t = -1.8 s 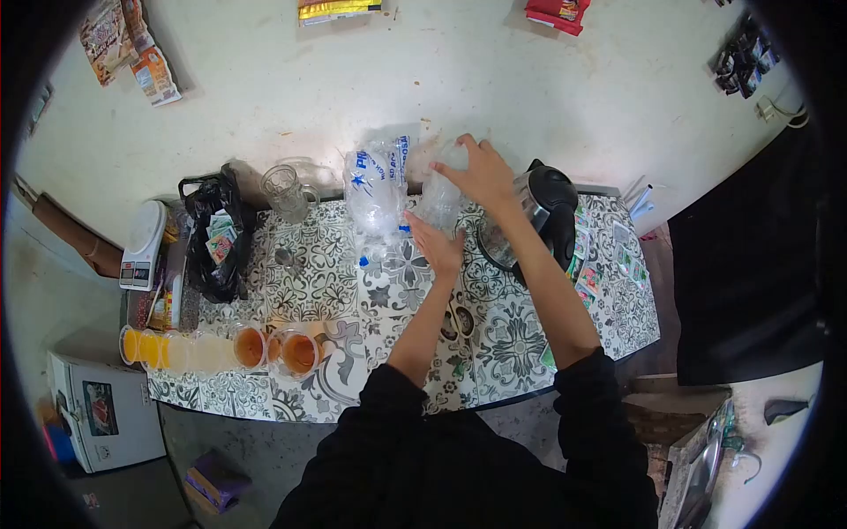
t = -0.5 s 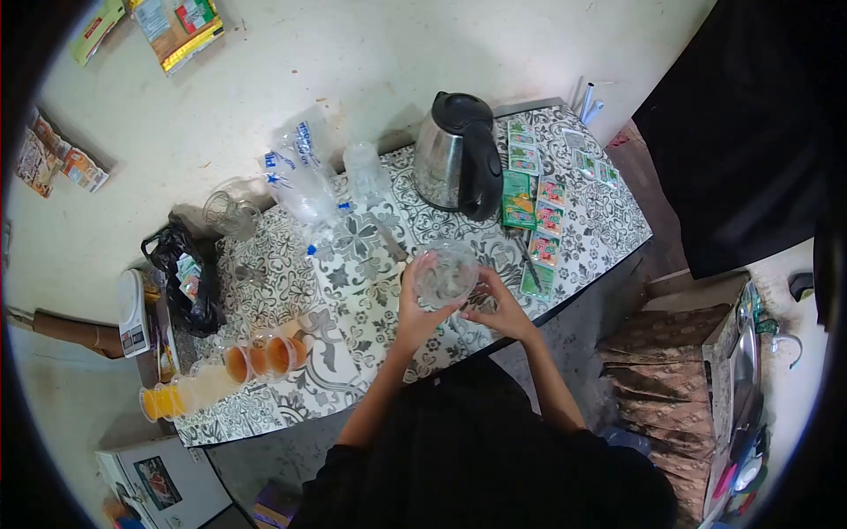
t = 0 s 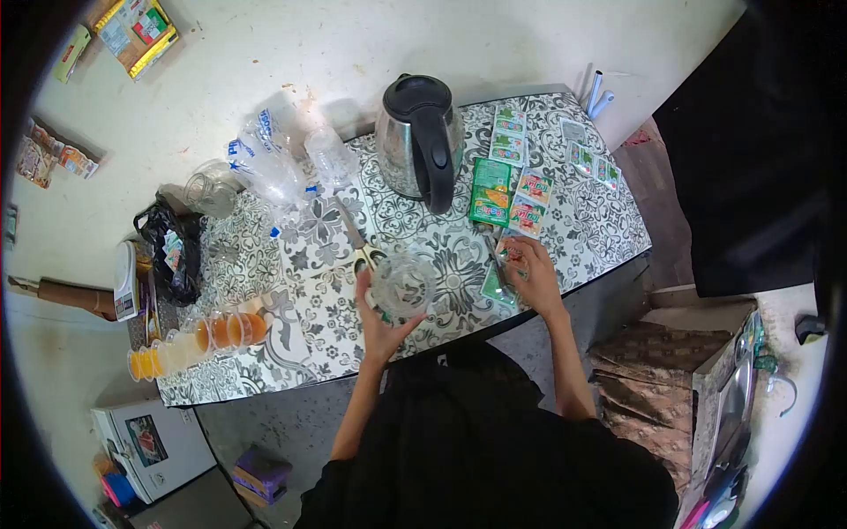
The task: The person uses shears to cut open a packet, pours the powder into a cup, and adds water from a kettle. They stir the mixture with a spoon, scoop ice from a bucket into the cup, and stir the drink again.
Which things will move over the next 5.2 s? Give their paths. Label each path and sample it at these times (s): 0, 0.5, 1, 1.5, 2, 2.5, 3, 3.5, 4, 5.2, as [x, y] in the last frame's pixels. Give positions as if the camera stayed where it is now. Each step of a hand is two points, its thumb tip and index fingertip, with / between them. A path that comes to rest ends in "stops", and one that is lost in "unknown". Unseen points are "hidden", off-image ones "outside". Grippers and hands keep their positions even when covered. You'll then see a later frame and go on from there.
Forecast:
strip of pale green sachets: [508, 135] [508, 135] [508, 135] [508, 135] [508, 131] [511, 139] [575, 113] [557, 242] [543, 243] [472, 278]
left hand: [421, 313]/[374, 273] [493, 318]/[491, 293] [502, 319]/[494, 283] [501, 309]/[497, 280] [496, 305]/[496, 281] [495, 305]/[494, 283] [526, 286]/[533, 242] [599, 220]/[597, 212] [599, 241]/[585, 234] [449, 259]/[444, 239]
right hand: [512, 269]/[512, 246] [511, 274]/[509, 251] [504, 286]/[503, 263] [522, 181]/[523, 161] [510, 167]/[507, 139] [523, 143]/[522, 138] [642, 85]/[637, 80] [651, 160]/[646, 147] [605, 235]/[608, 226] [470, 239]/[463, 234]

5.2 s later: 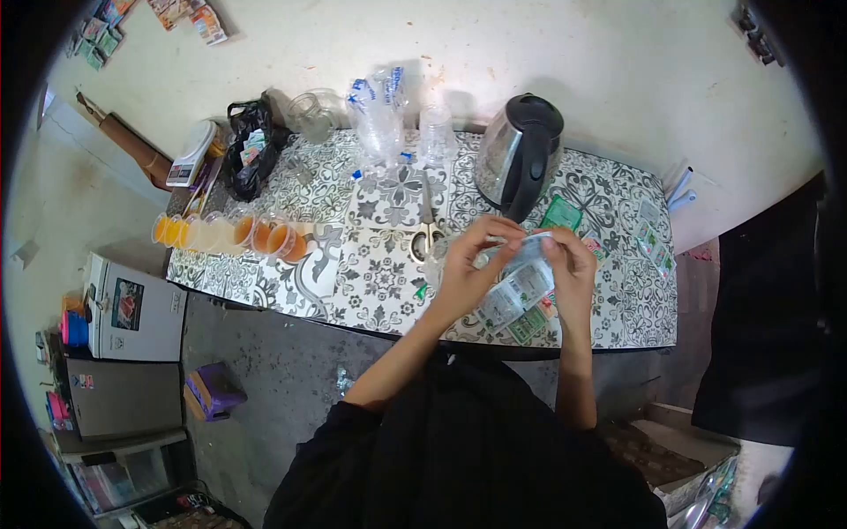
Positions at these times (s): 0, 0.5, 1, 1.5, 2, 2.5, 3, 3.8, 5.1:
single green and white sachet: [525, 247] [365, 231] [365, 224] [349, 179] [333, 182] [238, 195] [200, 165] [219, 152] [226, 148]
cream-handled scissors: [427, 225] [427, 225] [428, 213] [440, 209] [444, 192] [353, 185] [239, 174] [245, 163] [318, 197]
left hand: [517, 248]/[519, 230] [362, 209]/[353, 182] [347, 202]/[345, 187] [330, 184]/[331, 183] [317, 176]/[326, 168] [233, 189]/[236, 182] [201, 155]/[207, 156] [219, 144]/[227, 143] [220, 142]/[234, 137]
right hand: [539, 242]/[535, 236] [413, 207]/[406, 190] [428, 244]/[455, 224] [443, 236]/[460, 209] [460, 205]/[469, 194] [349, 223]/[362, 207] [237, 188]/[252, 181] [245, 173]/[252, 175] [329, 221]/[336, 231]

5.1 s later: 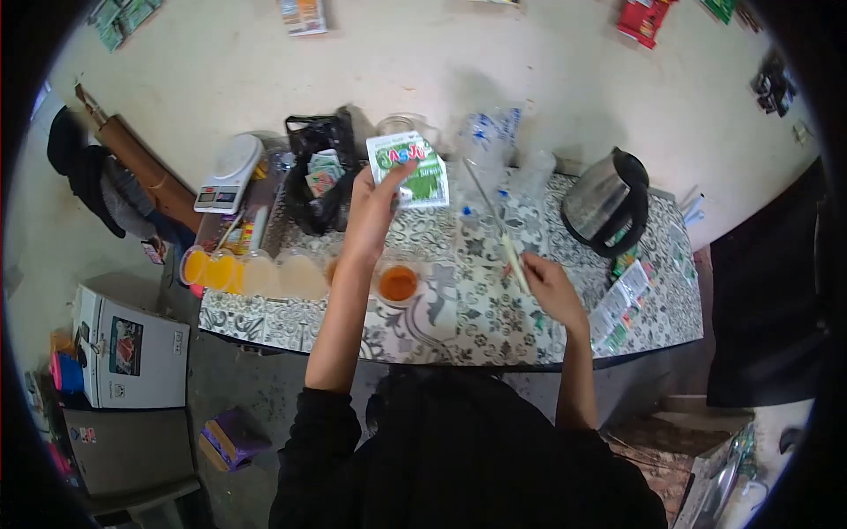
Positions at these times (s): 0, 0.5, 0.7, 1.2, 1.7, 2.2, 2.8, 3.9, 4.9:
single green and white sachet: [408, 171] [536, 266] [550, 268] [613, 268] [605, 277] [595, 280] [595, 279] [602, 276] [560, 220]
cream-handled scissors: [507, 241] [506, 299] [517, 306] [528, 295] stops
left hand: [407, 161]/[414, 158] [543, 260]/[539, 255] [559, 264]/[554, 257] [624, 272]/[620, 251] [593, 286]/[586, 278] [581, 288]/[574, 280] [579, 288]/[574, 280] [587, 283]/[581, 275] [559, 222]/[551, 220]
right hand: [517, 265]/[512, 274] [514, 318]/[524, 310] [525, 319]/[517, 312] [627, 270]/[613, 275] [618, 280]/[608, 277] [610, 287]/[610, 287] [610, 286]/[611, 288] [615, 280]/[613, 280] [631, 256]/[646, 238]

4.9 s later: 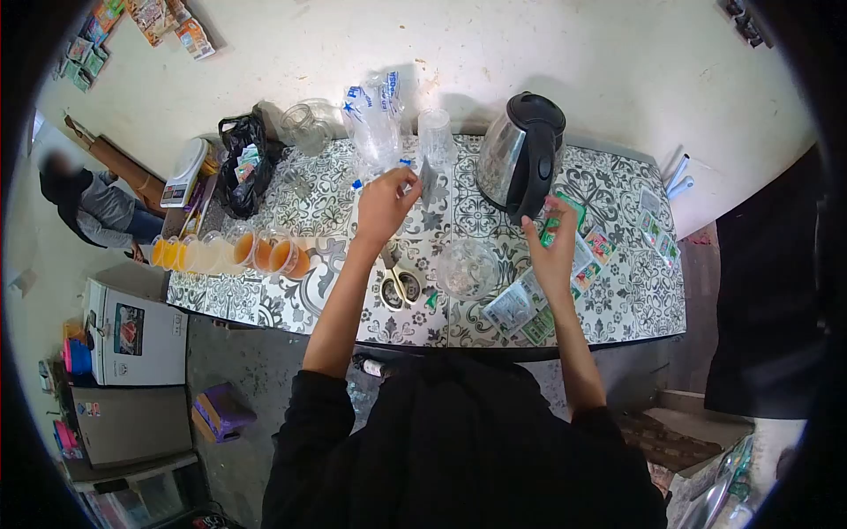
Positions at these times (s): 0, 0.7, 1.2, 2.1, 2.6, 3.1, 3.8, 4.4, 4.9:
clear plastic cup: [466, 268] [466, 268] [466, 271] [469, 271] [467, 273] [463, 270] [448, 270] stops
steel and black electric kettle: [520, 155] [540, 159] [583, 236] [534, 299] [535, 304] [529, 304] [526, 203] [510, 184] [513, 193]
left hand: [420, 184]/[413, 183] [420, 225]/[420, 207] [463, 313]/[445, 231] [477, 300]/[454, 241] [475, 301]/[452, 245] [473, 300]/[449, 244] [457, 313]/[423, 247] [423, 308]/[398, 268] [459, 301]/[438, 258]
right hand: [527, 220]/[552, 196] [570, 166]/[591, 149] [653, 257]/[681, 221] [575, 327]/[579, 279] [576, 323]/[584, 278] [573, 319]/[580, 275] [569, 214]/[590, 193] [537, 210]/[566, 193] [548, 284]/[567, 262]

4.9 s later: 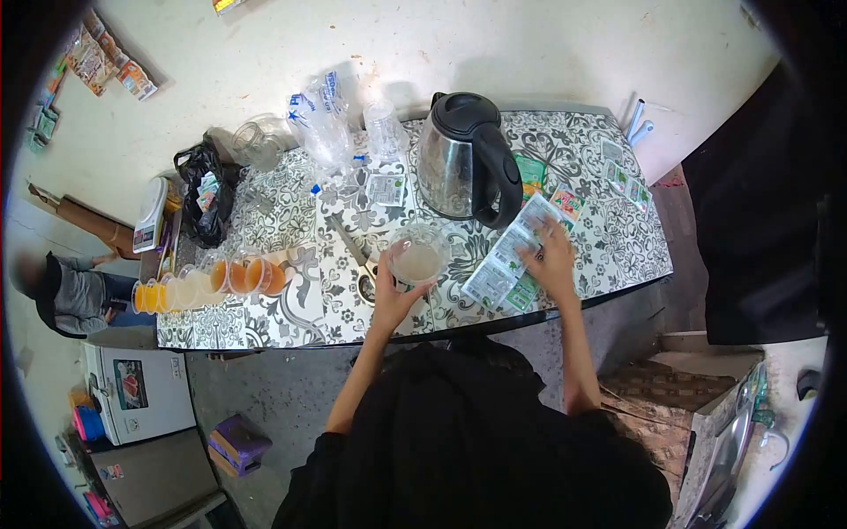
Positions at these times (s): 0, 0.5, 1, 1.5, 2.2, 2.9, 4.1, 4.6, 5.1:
clear plastic cup: [418, 254] [416, 257] [418, 255] [423, 258] [388, 188] [396, 145] [401, 145] [400, 141] [426, 219]
strip of pale green sachets: [512, 253] [533, 281] [548, 280] [551, 288] stops
metal spoon: hidden [509, 256] [566, 214] [429, 250] [388, 179] [396, 110] [406, 109] [406, 120] [437, 226]
left hand: [435, 283]/[405, 244] [430, 282]/[402, 243] [443, 278]/[396, 234] [444, 278]/[407, 234] [409, 206]/[381, 148] [398, 153]/[396, 94] [399, 159]/[405, 90] [410, 164]/[396, 82] [466, 252]/[407, 170]
right hand: [522, 249]/[536, 224] [521, 242]/[533, 237] [565, 226]/[552, 228] [445, 237]/[433, 231] [395, 164]/[389, 162] [401, 97]/[398, 94] [401, 88]/[392, 90] [404, 93]/[400, 99] [444, 227]/[433, 218]

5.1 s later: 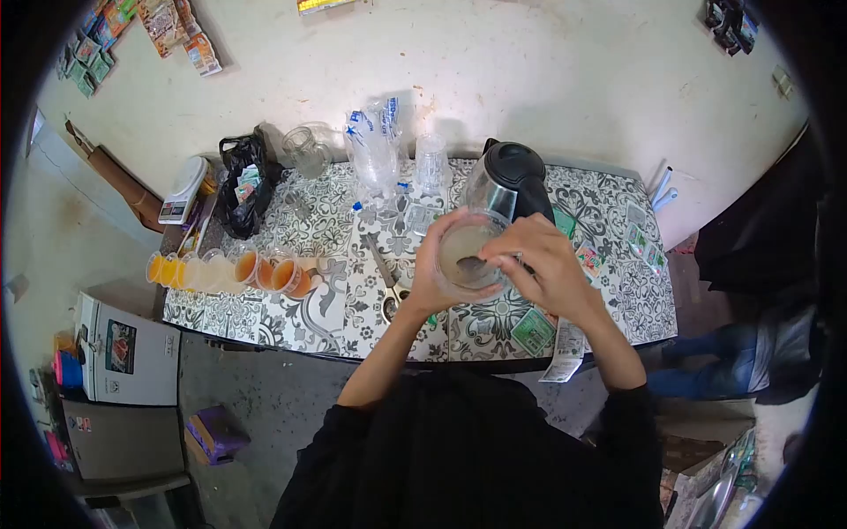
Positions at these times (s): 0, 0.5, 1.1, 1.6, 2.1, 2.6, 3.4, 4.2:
clear plastic cup: [471, 254] [472, 270] [477, 273] [477, 277] [472, 272] [474, 273] [476, 271] [481, 275]
metal spoon: [490, 262] [484, 277] [472, 284] [495, 275] [502, 267] [488, 284] [483, 290] [484, 298]
left hand: [502, 289]/[465, 208] [492, 300]/[457, 231] [491, 301]/[461, 235] [498, 302]/[472, 238] [495, 289]/[452, 237] [494, 294]/[461, 236] [505, 295]/[457, 238] [505, 297]/[465, 244]
right hand: [493, 264]/[486, 254] [500, 298]/[488, 287] [487, 317]/[477, 311] [503, 291]/[494, 286] [528, 280]/[531, 272] [508, 301]/[514, 296] [494, 315]/[490, 303] [512, 316]/[501, 307]

